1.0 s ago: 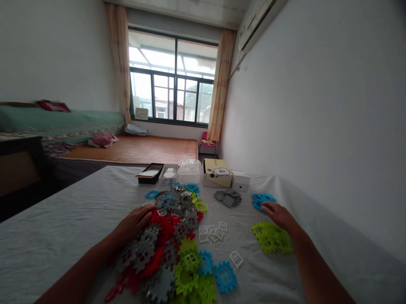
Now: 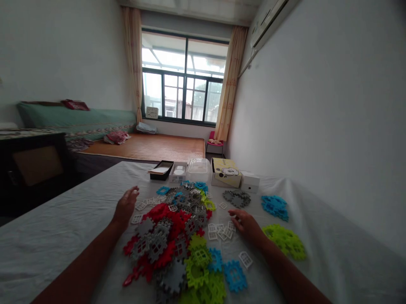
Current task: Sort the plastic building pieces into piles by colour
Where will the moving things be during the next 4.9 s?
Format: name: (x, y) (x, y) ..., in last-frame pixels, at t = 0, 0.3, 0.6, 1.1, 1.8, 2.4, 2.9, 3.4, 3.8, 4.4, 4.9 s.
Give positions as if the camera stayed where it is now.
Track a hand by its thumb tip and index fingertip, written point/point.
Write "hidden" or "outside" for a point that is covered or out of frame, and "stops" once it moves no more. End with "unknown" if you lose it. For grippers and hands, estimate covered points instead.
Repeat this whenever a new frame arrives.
white arched window piece: (246, 259) (246, 259) (246, 259) (246, 259) (246, 259) (246, 259) (246, 259) (246, 259) (246, 259) (246, 256) (242, 225)
white square window piece: (231, 225) (232, 226) (232, 227) (235, 229) (241, 224) (241, 224) hidden hidden hidden hidden hidden
bunch of white window pieces: (219, 231) (219, 231) (219, 231) (219, 231) (219, 231) (219, 231) (219, 230) (230, 218) (232, 220) stops
bunch of lime green pieces: (285, 241) (285, 241) (285, 241) (285, 241) (282, 242) (309, 251) stops
left hand: (139, 191)/(141, 186) (169, 208)/(173, 204) stops
right hand: (233, 219)/(228, 213) (229, 238)/(225, 221) (232, 229)/(227, 220) (234, 234)/(234, 227) (269, 245)/(265, 228) (263, 232)/(261, 220) (219, 235)/(215, 229) (225, 215)/(222, 205) (231, 218)/(227, 215) (250, 271)/(243, 252) (241, 225)/(240, 225)

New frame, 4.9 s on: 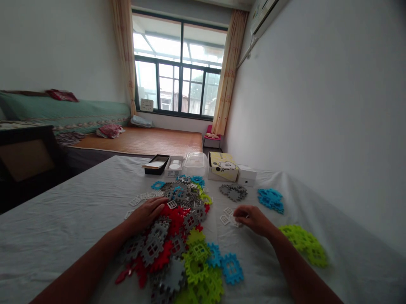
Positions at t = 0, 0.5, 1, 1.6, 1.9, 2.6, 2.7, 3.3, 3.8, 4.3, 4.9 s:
bunch of lime green pieces: (304, 245) (304, 245) (304, 245) (304, 245) (304, 245) (304, 245) (304, 245) (304, 245) (304, 245) (304, 245) (293, 237)
red square gear piece: hidden (207, 209) (213, 223) (207, 212) (211, 216) (243, 199) (240, 205) (237, 203) (241, 202) (245, 203) (277, 247)
right hand: (237, 220)/(236, 219) (228, 211)/(223, 202) (216, 229)/(212, 214) (212, 223)/(209, 206) (211, 226)/(211, 209) (245, 203)/(247, 199) (242, 207)/(243, 201) (239, 208)/(240, 200) (242, 208)/(243, 202) (245, 205)/(246, 201) (278, 232)/(275, 221)

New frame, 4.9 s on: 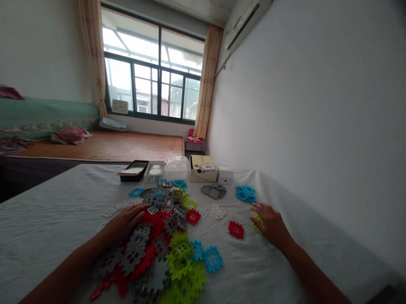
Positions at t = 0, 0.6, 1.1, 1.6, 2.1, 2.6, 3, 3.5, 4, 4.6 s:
bunch of lime green pieces: (261, 223) (282, 221) (278, 221) stops
red square gear piece: (193, 217) (193, 217) (193, 217) (198, 211) (253, 227) stops
small lime green ring piece: (191, 203) (191, 203) (191, 203) (191, 203) (191, 203) (191, 203) (188, 204) (210, 205) (252, 196) hidden
right hand: (251, 222)/(249, 214) (249, 219)/(246, 211) (230, 224)/(226, 213) (205, 213)/(201, 210) (229, 208)/(225, 208) (174, 223)/(169, 211) (191, 209)/(188, 203) (213, 208)/(209, 199) (249, 198)/(249, 195) (198, 223)/(193, 217)

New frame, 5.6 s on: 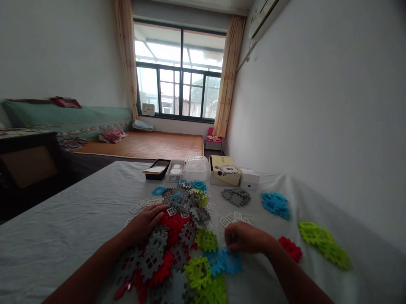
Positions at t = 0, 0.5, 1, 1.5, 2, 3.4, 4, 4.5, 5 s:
blue square frame piece: (230, 261) (223, 237) (270, 202) (267, 205) (267, 205) (267, 205) (267, 205) (267, 205) hidden
lime green square gear piece: (206, 240) (206, 240) (206, 240) (206, 240) (206, 240) (206, 240) (206, 240) (210, 243) (243, 203)
small white window piece: (207, 226) (207, 226) (207, 226) (203, 222) (198, 218) (223, 218) hidden hidden hidden
right hand: (231, 252)/(229, 246) (226, 250)/(222, 230) (262, 202)/(267, 194) (204, 218)/(203, 208) (200, 226)/(196, 217) (210, 223)/(210, 220) (206, 236)/(207, 224) (211, 253)/(212, 231) (246, 201)/(246, 200)

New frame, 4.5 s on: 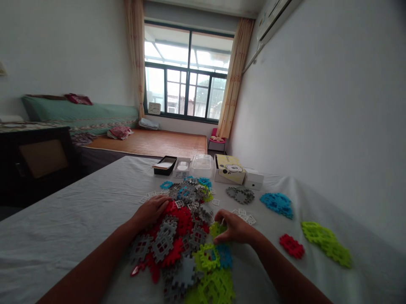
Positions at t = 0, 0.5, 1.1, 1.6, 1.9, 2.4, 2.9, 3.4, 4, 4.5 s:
lime green square gear piece: (218, 230) (249, 198) (273, 212) stops
grey gear piece: hidden hidden hidden (201, 217) (201, 217) (203, 218) (233, 198) (275, 198) (279, 206) (280, 216)
right hand: (217, 243)/(217, 224) (251, 197)/(251, 197) (284, 199)/(286, 193) (210, 231)/(207, 218) (211, 223)/(207, 215) (209, 219)/(206, 218) (238, 196)/(237, 194) (278, 196)/(275, 194) (281, 201)/(283, 200) (275, 204)/(285, 202)

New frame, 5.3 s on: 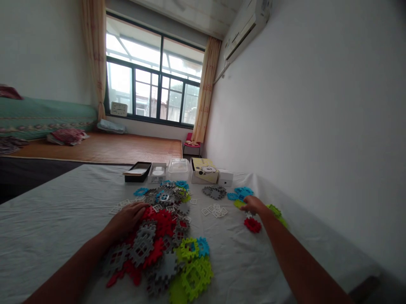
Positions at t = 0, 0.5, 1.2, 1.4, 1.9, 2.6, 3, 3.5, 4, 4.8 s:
lime green square gear piece: (240, 204) (240, 204) (264, 203) (267, 209) hidden hidden (270, 210) stops
grey gear piece: (250, 215) (250, 215) (249, 208) (248, 207) (248, 202) (217, 195) stops
small blue ring piece: hidden hidden (258, 212) (258, 212) (258, 212) (258, 212) (265, 197) hidden hidden hidden
right hand: (243, 207)/(245, 202) (243, 202)/(245, 199) (265, 205)/(264, 203) (271, 206)/(273, 204) (249, 200)/(247, 197) (254, 211)/(246, 201) (262, 206)/(256, 196) (240, 195)/(235, 193) (253, 211)/(249, 207) (228, 208)/(224, 204)

